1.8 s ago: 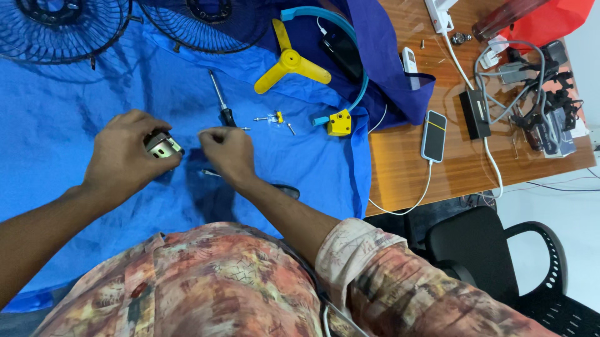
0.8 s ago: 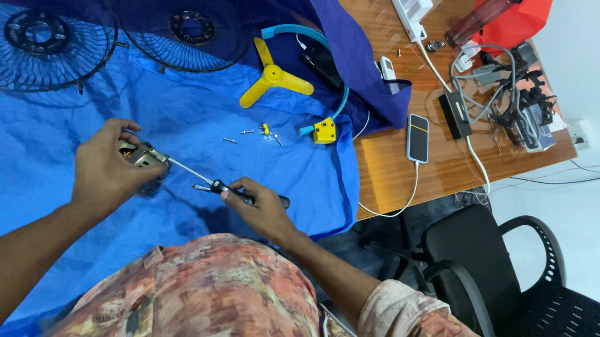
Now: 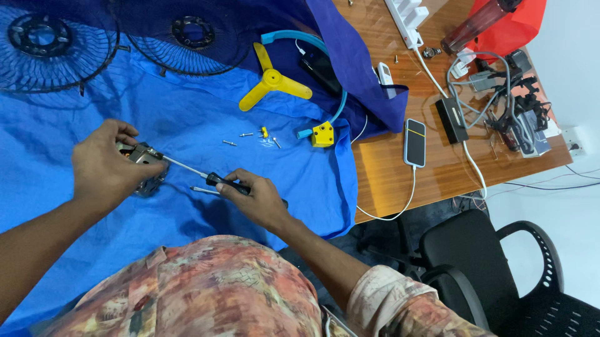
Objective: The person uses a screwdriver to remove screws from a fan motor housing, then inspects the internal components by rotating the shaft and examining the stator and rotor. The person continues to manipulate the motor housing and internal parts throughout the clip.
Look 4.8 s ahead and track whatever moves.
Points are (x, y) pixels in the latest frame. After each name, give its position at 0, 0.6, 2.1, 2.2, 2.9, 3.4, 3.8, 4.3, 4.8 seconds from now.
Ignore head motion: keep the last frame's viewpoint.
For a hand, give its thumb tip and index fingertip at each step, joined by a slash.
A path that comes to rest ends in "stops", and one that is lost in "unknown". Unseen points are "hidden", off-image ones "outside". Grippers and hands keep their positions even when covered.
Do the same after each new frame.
round metal fan motor: (145, 166) (129, 167) (127, 174) (126, 173) (123, 178) (127, 176) (126, 176) (114, 175) (118, 173)
screwdriver with thick black handle: (212, 178) (202, 173) (190, 149) (187, 146) (119, 129) (114, 130) (146, 128) (146, 155) (152, 162)
left hand: (163, 164)/(132, 134) (134, 155)/(100, 136) (137, 166)/(114, 147) (132, 164)/(106, 146) (126, 172)/(106, 151) (129, 165)/(108, 147) (131, 170)/(107, 150) (116, 163)/(88, 148) (119, 162)/(94, 147)
right hand: (219, 188)/(224, 184) (210, 182)/(213, 181) (195, 164)/(198, 160) (182, 164)/(189, 161) (123, 159)/(133, 155) (125, 161)/(134, 155) (118, 154)/(143, 157) (161, 164)/(166, 151) (166, 167)/(172, 161)

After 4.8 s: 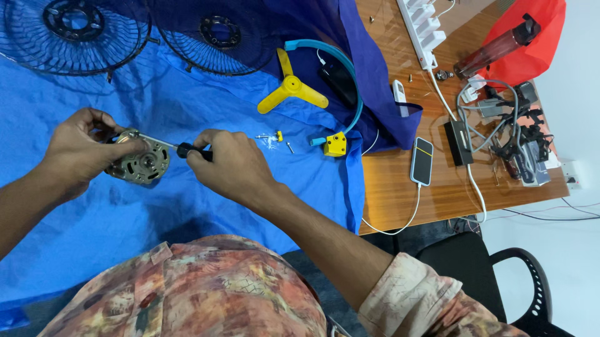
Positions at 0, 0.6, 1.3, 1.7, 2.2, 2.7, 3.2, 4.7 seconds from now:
screwdriver with thick black handle: (184, 150) (185, 153) (186, 156) (191, 157) (192, 156) (192, 155) (194, 156) (190, 146)
left hand: (141, 146)/(118, 128) (141, 145)/(116, 129) (145, 146)/(117, 131) (153, 149)/(127, 136) (151, 150)/(119, 133) (149, 145)/(113, 132) stops
right hand: (193, 156)/(197, 151) (194, 172)/(207, 156) (194, 155)/(200, 164) (199, 157)/(206, 164) (199, 176)/(218, 157) (202, 158)/(214, 166) (208, 158)/(216, 168) (209, 138)/(223, 150)

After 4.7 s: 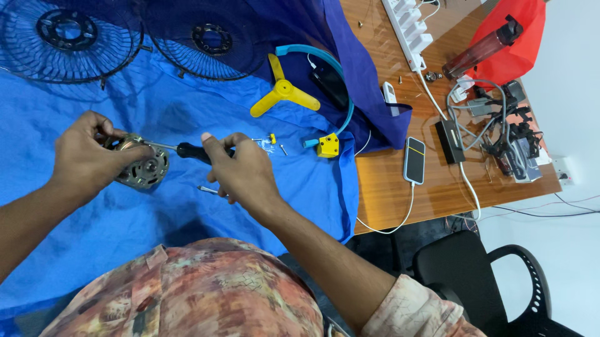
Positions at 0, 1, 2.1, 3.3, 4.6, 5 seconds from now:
screwdriver with thick black handle: (184, 150) (188, 156) (190, 158) (189, 162) (187, 158) (184, 153)
right hand: (202, 141)/(217, 153) (205, 169)/(220, 156) (204, 170)/(222, 149) (198, 166)/(211, 177) (200, 168)/(231, 142) (200, 154)/(232, 129)

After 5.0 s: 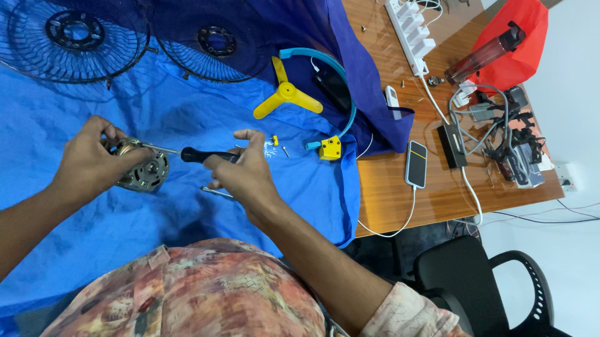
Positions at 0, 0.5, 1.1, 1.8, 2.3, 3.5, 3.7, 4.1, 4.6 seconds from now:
screwdriver with thick black handle: (187, 154) (185, 144) (186, 143) (171, 145) (184, 145) (194, 150) (199, 153) (196, 157) (189, 160)
left hand: (148, 155)/(115, 145) (147, 155)/(113, 144) (145, 157)/(112, 147) (139, 161)/(104, 152) (146, 158)/(110, 149) (157, 164)/(128, 147) (152, 161)/(123, 148) (147, 161)/(117, 148) (142, 161)/(109, 150)
right hand: (203, 156)/(235, 131) (212, 144)/(231, 138) (214, 139)/(233, 130) (199, 136)/(217, 145) (207, 124)/(217, 131) (212, 138)/(229, 126) (225, 140)/(232, 142) (225, 148)/(228, 153) (211, 164)/(230, 157)

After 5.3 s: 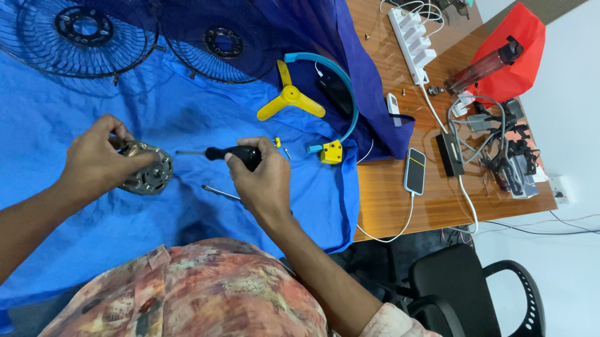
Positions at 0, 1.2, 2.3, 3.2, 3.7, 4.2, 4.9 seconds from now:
screwdriver with thick black handle: (212, 154) (202, 158) (199, 151) (205, 147) (197, 151) (202, 141) (202, 141)
right hand: (229, 158)/(241, 146) (233, 158)/(239, 157) (234, 134)/(240, 158) (228, 136)/(239, 136) (233, 139)/(238, 162) (219, 132)/(237, 114) (221, 128)/(228, 122)

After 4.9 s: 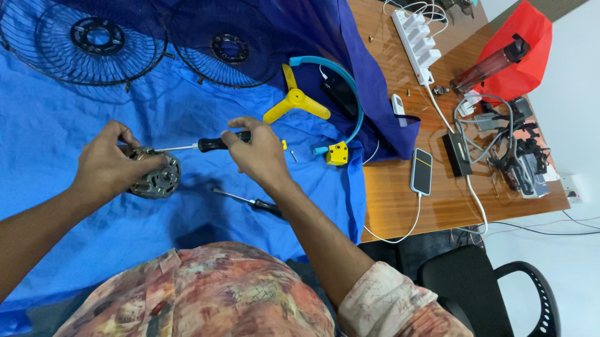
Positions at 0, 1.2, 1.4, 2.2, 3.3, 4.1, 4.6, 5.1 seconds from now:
right hand: (223, 131)/(230, 126) (217, 137)/(232, 125) (221, 137)/(241, 145) (220, 146)/(236, 129) (218, 146)/(234, 154) (229, 141)/(241, 161) (217, 161)/(234, 139) (214, 145)/(234, 135)

